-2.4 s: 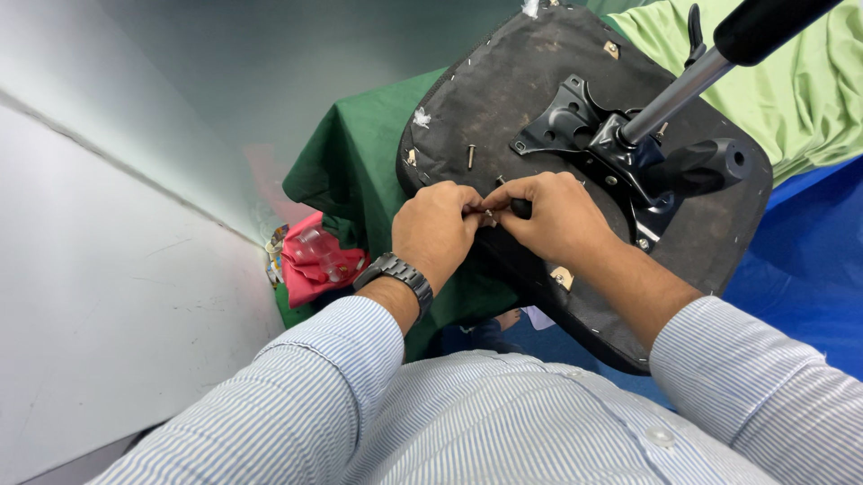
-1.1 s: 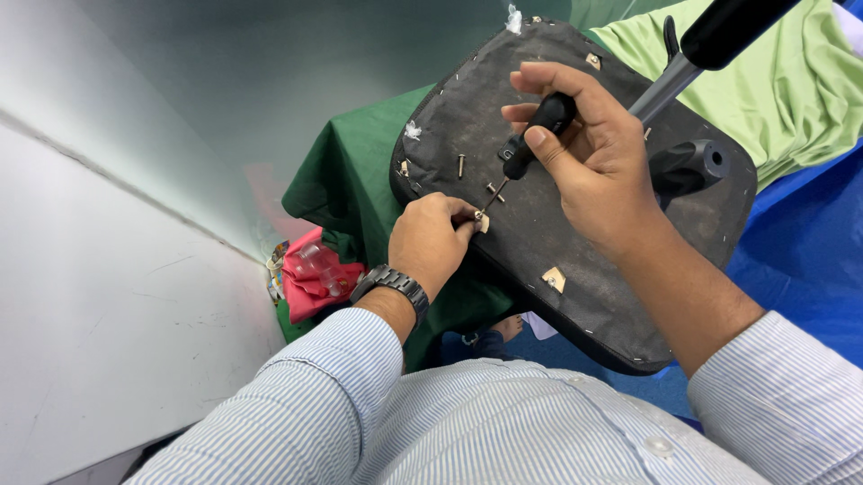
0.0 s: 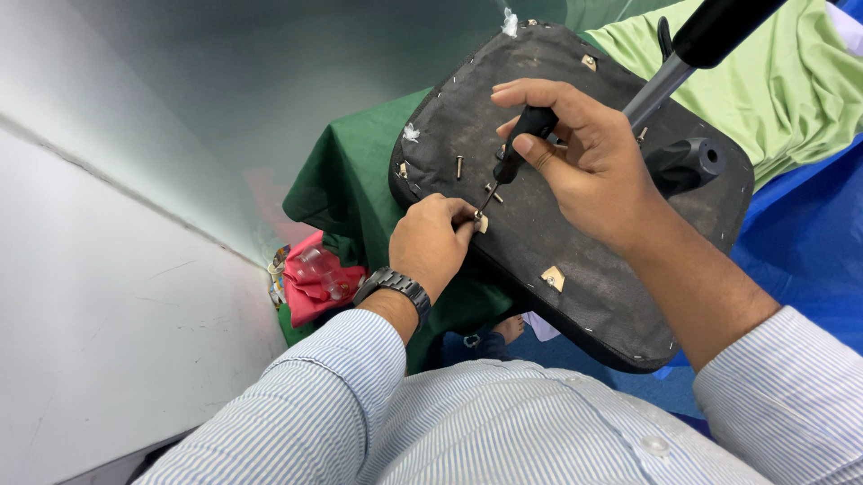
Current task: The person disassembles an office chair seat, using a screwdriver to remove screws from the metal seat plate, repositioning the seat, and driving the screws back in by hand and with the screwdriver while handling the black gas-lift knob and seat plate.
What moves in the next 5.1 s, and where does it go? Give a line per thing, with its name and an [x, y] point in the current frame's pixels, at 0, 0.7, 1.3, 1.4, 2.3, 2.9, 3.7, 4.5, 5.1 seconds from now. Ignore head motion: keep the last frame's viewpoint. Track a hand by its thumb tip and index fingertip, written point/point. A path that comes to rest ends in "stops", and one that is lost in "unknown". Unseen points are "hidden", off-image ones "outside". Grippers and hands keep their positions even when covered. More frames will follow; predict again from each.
black-handled screwdriver: [514, 156] [511, 161] [515, 165] [515, 164] [511, 172] [540, 173] [535, 172] [521, 159] [518, 161]
left hand: [477, 223]/[473, 218] [477, 221]/[473, 217] [472, 222]/[472, 216] [472, 221]/[473, 217] [480, 224]/[478, 219] [471, 205]/[474, 201] [468, 211]/[477, 200] [478, 219]/[478, 201] [475, 221]/[479, 201]
right hand: [511, 145]/[495, 103] [513, 156]/[498, 106] [527, 151]/[508, 104] [528, 150]/[511, 104] [508, 169]/[494, 130] [545, 156]/[546, 124] [537, 160]/[534, 122] [532, 141]/[534, 99] [543, 142]/[523, 110]

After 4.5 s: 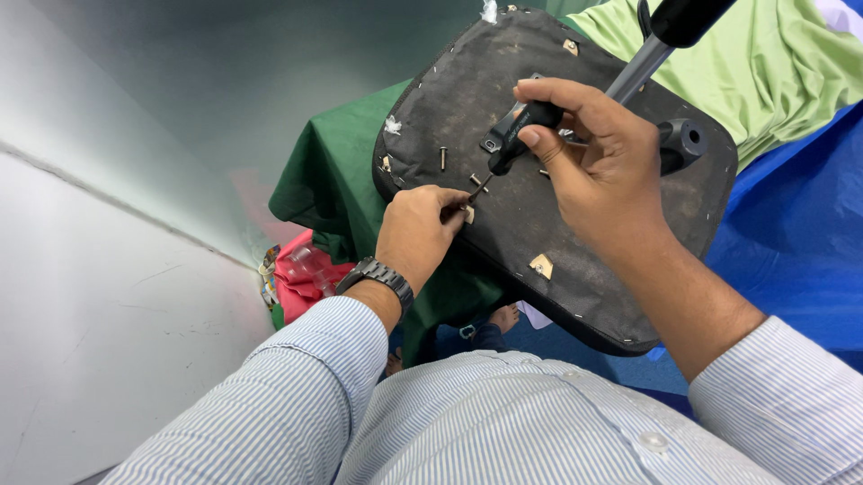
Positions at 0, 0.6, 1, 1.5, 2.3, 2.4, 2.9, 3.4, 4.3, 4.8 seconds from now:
right hand: [518, 132]/[520, 88] [531, 133]/[509, 101] [529, 133]/[506, 106] [511, 141]/[505, 96] [507, 144]/[509, 99] [501, 147]/[499, 99] [512, 143]/[501, 103] [502, 138]/[496, 91] [508, 142]/[513, 94] [523, 131]/[515, 86]

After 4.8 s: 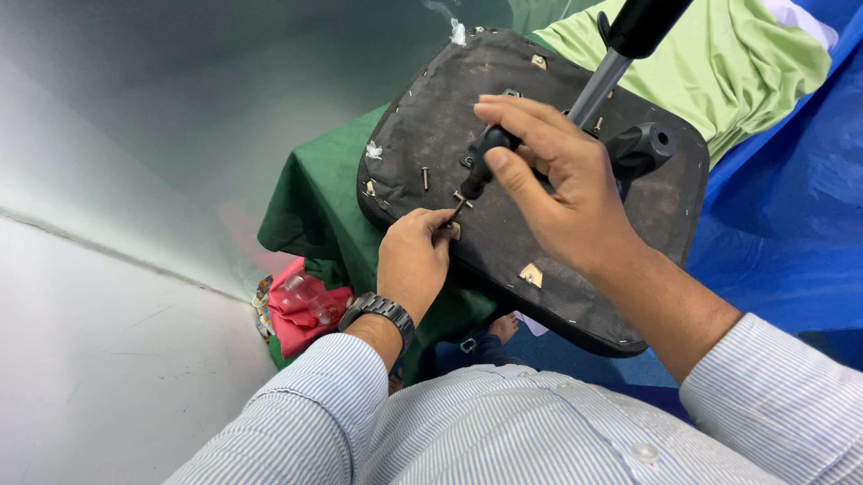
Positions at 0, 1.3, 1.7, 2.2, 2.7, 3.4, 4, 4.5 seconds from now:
black-handled screwdriver: [479, 176] [477, 184] [475, 186] [480, 182] [486, 185] [504, 181] [503, 185] [502, 159]
small metal screw: [448, 225] [447, 224] [447, 225] [449, 225] [452, 226] [460, 225] [469, 229] hidden
left hand: [452, 227]/[452, 217] [454, 227]/[453, 216] [451, 227]/[453, 213] [453, 225]/[454, 216] [458, 225]/[456, 215] [467, 225]/[462, 215] [490, 225]/[471, 203] [501, 180]/[481, 152]
right hand: [494, 159]/[481, 118] [478, 176]/[470, 133] [473, 172]/[469, 128] [491, 161]/[485, 110] [499, 175]/[486, 133] [506, 158]/[490, 113] [495, 177]/[485, 133] [504, 175]/[495, 119]

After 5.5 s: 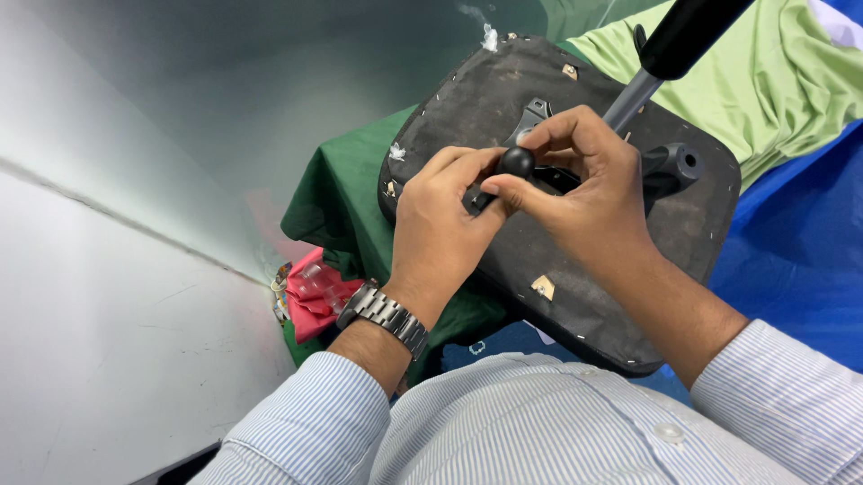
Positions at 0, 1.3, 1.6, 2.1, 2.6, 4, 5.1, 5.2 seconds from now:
black-handled screwdriver: [496, 182] [497, 176] [497, 191] [498, 180] [493, 180] [485, 175] [500, 167] [490, 162]
left hand: [512, 197]/[500, 153] [498, 189]/[477, 109] [508, 216]/[496, 145] [494, 200]/[468, 100] [494, 190]/[479, 100] [498, 193]/[492, 109] [491, 187]/[489, 102] [476, 183]/[481, 92]
right hand: [492, 177]/[524, 139] [488, 192]/[502, 122] [482, 199]/[502, 159] [496, 193]/[493, 149] [514, 190]/[504, 149] [480, 175]/[506, 146] [474, 189]/[504, 127] [490, 185]/[499, 125]

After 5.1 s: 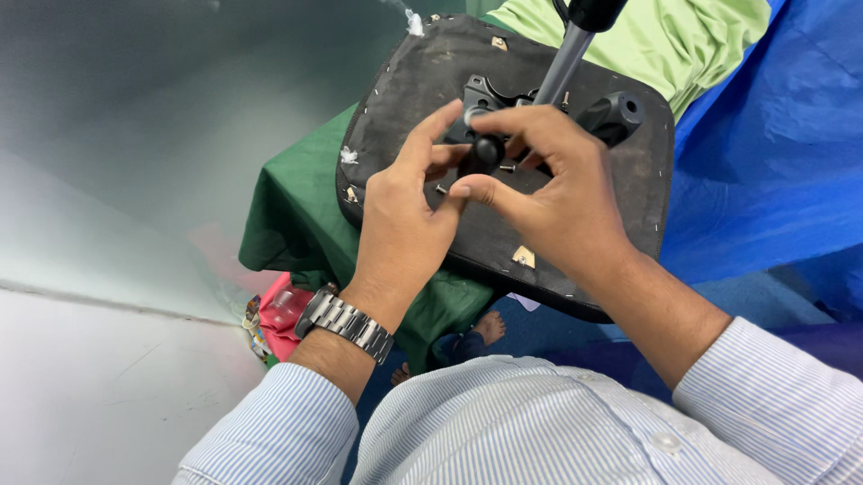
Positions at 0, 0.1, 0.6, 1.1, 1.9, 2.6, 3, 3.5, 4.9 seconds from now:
black-handled screwdriver: [476, 162] [465, 159] [462, 169] [473, 169] [457, 167] [467, 174] [472, 172] [473, 165] [479, 173]
left hand: [468, 183]/[453, 97] [453, 181]/[444, 88] [471, 191]/[456, 151] [480, 196]/[477, 136] [459, 186]/[453, 120] [478, 212]/[463, 130] [469, 196]/[459, 120] [464, 186]/[462, 108] [486, 203]/[469, 119]
right hand: [454, 189]/[474, 121] [470, 182]/[469, 120] [454, 191]/[485, 149] [457, 187]/[487, 150] [478, 173]/[461, 121] [463, 191]/[476, 145] [484, 182]/[476, 133] [493, 184]/[489, 127] [468, 189]/[482, 149]

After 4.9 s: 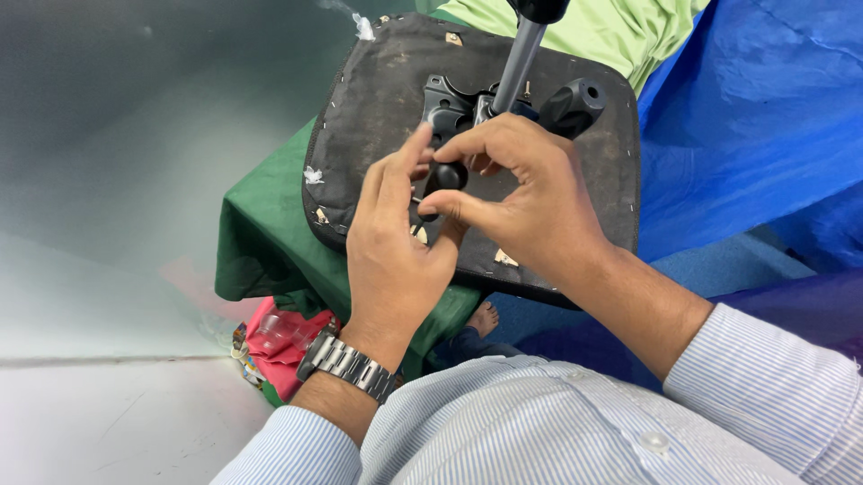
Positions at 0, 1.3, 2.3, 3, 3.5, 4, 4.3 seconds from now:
black-handled screwdriver: [440, 186] [440, 188] [427, 192] [410, 189] [422, 186] [435, 183] [423, 180]
left hand: [451, 214]/[419, 134] [443, 204]/[427, 138] [428, 218]/[422, 169] [419, 208]/[397, 142] [424, 204]/[414, 144] [441, 205]/[428, 156] [432, 214]/[403, 134]
right hand: [431, 202]/[439, 160] [421, 218]/[427, 149] [417, 208]/[431, 170] [411, 206]/[394, 143] [414, 216]/[419, 136] [420, 202]/[430, 160] [414, 192]/[410, 138]

